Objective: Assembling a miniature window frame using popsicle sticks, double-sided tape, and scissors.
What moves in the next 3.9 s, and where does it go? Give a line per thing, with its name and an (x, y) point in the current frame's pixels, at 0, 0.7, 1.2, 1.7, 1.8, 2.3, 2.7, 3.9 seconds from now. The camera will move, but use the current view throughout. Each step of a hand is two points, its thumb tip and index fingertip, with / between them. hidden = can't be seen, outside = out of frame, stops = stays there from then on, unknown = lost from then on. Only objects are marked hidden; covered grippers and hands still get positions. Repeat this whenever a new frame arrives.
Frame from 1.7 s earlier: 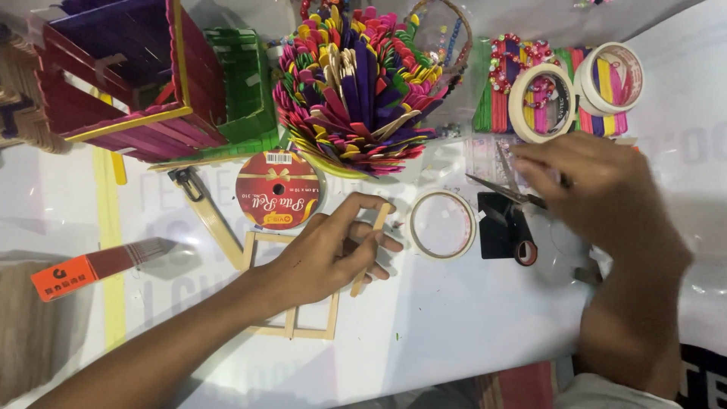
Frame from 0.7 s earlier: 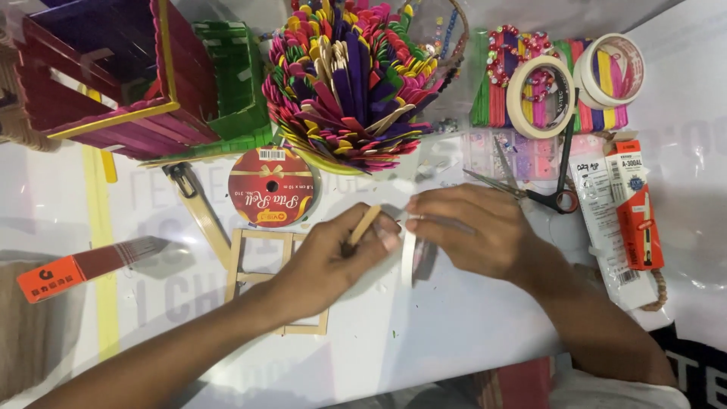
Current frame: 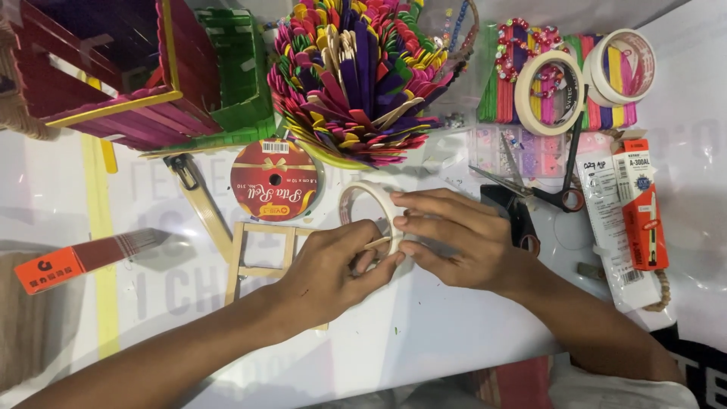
white double-sided tape roll: (370, 214) (365, 220) (390, 219) (393, 213) (393, 212) (425, 204) (432, 202) (467, 240)
plain wooden popsicle stick: (373, 244) (379, 250) (376, 247) (375, 242) (375, 242) (360, 230) (380, 220) (368, 249)
left hand: (395, 261)/(379, 260) (394, 261)/(376, 267) (402, 261)/(391, 257) (403, 254)/(397, 250) (404, 254)/(395, 251) (400, 251)/(383, 217) (374, 227)/(395, 211) (404, 263)/(421, 233)
right hand: (400, 244)/(395, 223) (400, 239)/(407, 235) (412, 253)/(424, 260) (418, 243)/(413, 243) (422, 246)/(413, 243) (432, 234)/(436, 222) (426, 229)/(425, 232) (431, 243)/(432, 236)

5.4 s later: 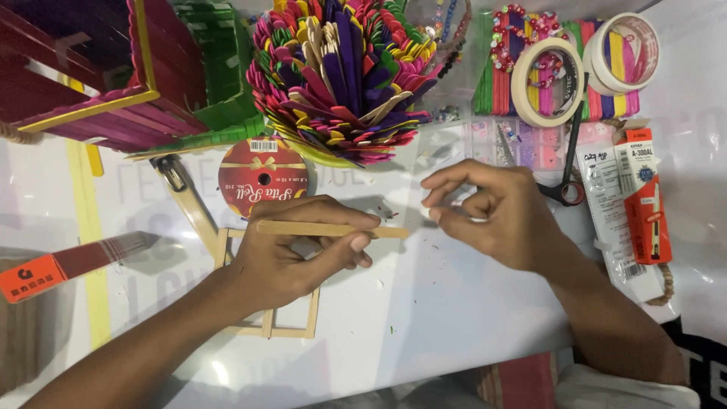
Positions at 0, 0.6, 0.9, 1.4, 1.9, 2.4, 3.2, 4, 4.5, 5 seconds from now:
plain wooden popsicle stick: (333, 229) (345, 246) (391, 223) (395, 226) (378, 214) (366, 226) (392, 247) (408, 234) (410, 238) (413, 245)
black-handled scissors: (534, 184) (534, 184) (534, 184) (534, 184) (534, 184) (533, 202) (429, 289) (419, 269) (410, 250) (415, 254)
left hand: (364, 239)/(373, 223) (374, 255)/(388, 235) (367, 243)/(375, 222) (370, 243)/(381, 241) (370, 245)/(375, 223) (357, 263)/(366, 230) (381, 256)/(398, 251) (402, 237)/(397, 246) (400, 239)/(394, 254) (406, 247)/(401, 260)
right hand: (432, 219)/(426, 190) (414, 245)/(406, 246) (454, 201)/(443, 214) (428, 198)/(428, 215) (531, 242)/(550, 173) (543, 243)/(549, 192) (432, 349)/(433, 255) (432, 325)/(414, 280) (414, 329)/(437, 241) (420, 339)/(437, 251)

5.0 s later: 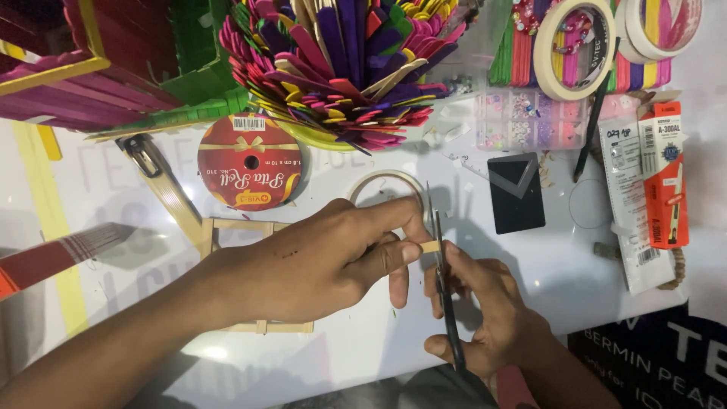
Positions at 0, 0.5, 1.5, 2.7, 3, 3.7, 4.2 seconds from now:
plain wooden popsicle stick: (426, 247) (425, 247) (429, 252) (414, 235) (400, 262) (386, 268) (390, 233)
black-handled scissors: (442, 279) (444, 280) (445, 278) (586, 211) (583, 254) (471, 228) (470, 271)
left hand: (419, 249)/(412, 263) (418, 248)/(406, 264) (418, 253)/(418, 267) (389, 249)/(429, 240) (404, 235)/(401, 225) (379, 288)/(386, 260) (380, 249)/(402, 231)
right hand: (428, 340)/(448, 247) (435, 353)/(447, 247) (424, 352)/(449, 252) (562, 257)/(562, 201) (542, 293)/(554, 237) (424, 260)/(438, 220) (423, 294)/(466, 234)

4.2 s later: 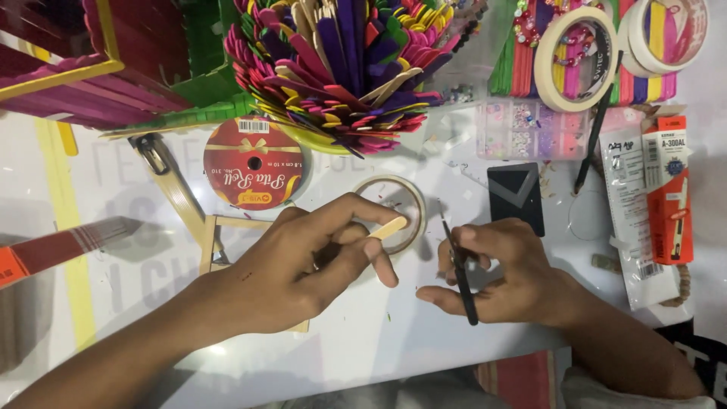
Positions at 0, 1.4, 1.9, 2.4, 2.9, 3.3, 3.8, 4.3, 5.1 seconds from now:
plain wooden popsicle stick: (384, 231) (396, 227) (397, 223) (397, 221) (395, 220) (397, 222) (400, 228) stops
black-handled scissors: (459, 269) (433, 253) (429, 251) (429, 250) (426, 246) (430, 249) (432, 254) (434, 254) (565, 230)
left hand: (374, 245)/(397, 229) (384, 237)/(407, 227) (386, 232)/(405, 228) (387, 233)/(406, 229) (382, 231)/(404, 228) (385, 234)/(406, 227) (386, 239)/(406, 229) (385, 240)/(408, 233) (387, 247)/(423, 211)
right hand: (419, 295)/(460, 235) (434, 343)/(436, 232) (432, 343)/(432, 230) (429, 343)/(432, 227) (428, 336)/(432, 224) (433, 344)/(433, 211) (440, 356)/(434, 218) (428, 351)/(437, 223) (507, 315)/(548, 173)

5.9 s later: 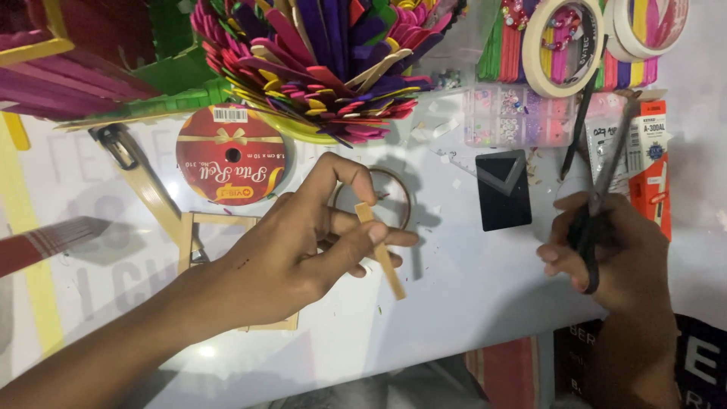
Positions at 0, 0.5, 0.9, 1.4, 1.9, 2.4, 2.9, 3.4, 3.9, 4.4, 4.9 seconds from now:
plain wooden popsicle stick: (381, 250) (388, 221) (388, 234) (382, 262) (389, 272) stops
black-handled scissors: (598, 207) (518, 186) (499, 175) (470, 162) (465, 173) (464, 171) (471, 165) (525, 205) (540, 137) (482, 193) (494, 178)
plain wooden popsicle stick: hidden hidden hidden hidden hidden hidden hidden (397, 236) (392, 190) (415, 241) (394, 220)
left hand: (380, 225)/(367, 213) (371, 226)/(335, 207) (355, 245)/(372, 233) (331, 254)/(354, 250) (384, 121)/(372, 148) (383, 41)/(404, 70) (383, 69)/(447, 38) (358, 238)/(341, 238) (313, 191)/(302, 193) (382, 262)/(391, 234) (377, 228)/(409, 209)
right hand: (538, 249)/(560, 210) (444, 234)/(472, 209) (453, 204)/(483, 163) (456, 206)/(477, 140) (442, 214)/(470, 155) (439, 211)/(473, 153) (442, 204)/(477, 145) (455, 251)/(464, 231) (462, 185)/(496, 154) (438, 234)/(449, 201) (442, 219)/(458, 177)

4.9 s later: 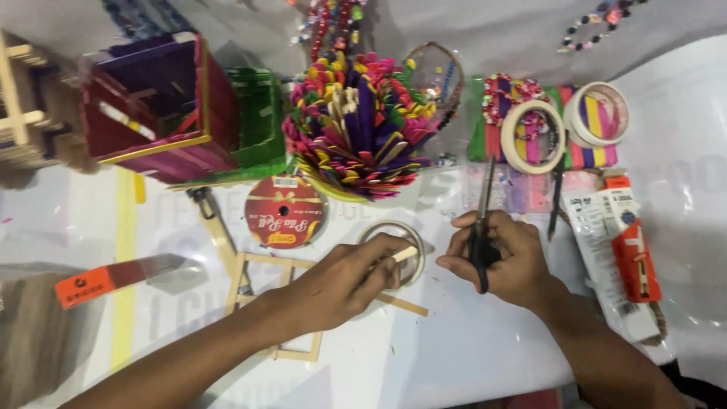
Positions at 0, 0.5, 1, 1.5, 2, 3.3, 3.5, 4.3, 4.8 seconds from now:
black-handled scissors: (480, 227) (438, 253) (441, 259) (433, 272) (434, 273) (431, 280) stops
left hand: (388, 261)/(413, 248) (389, 250)/(405, 240) (391, 260)/(408, 244) (392, 254)/(406, 245) (395, 256)/(409, 252) (397, 254)/(402, 261) stops
right hand: (441, 261)/(452, 227) (421, 297)/(437, 245) (423, 292)/(429, 231) (423, 329)/(423, 251) (428, 338)/(424, 253) (433, 361)/(427, 256) stops

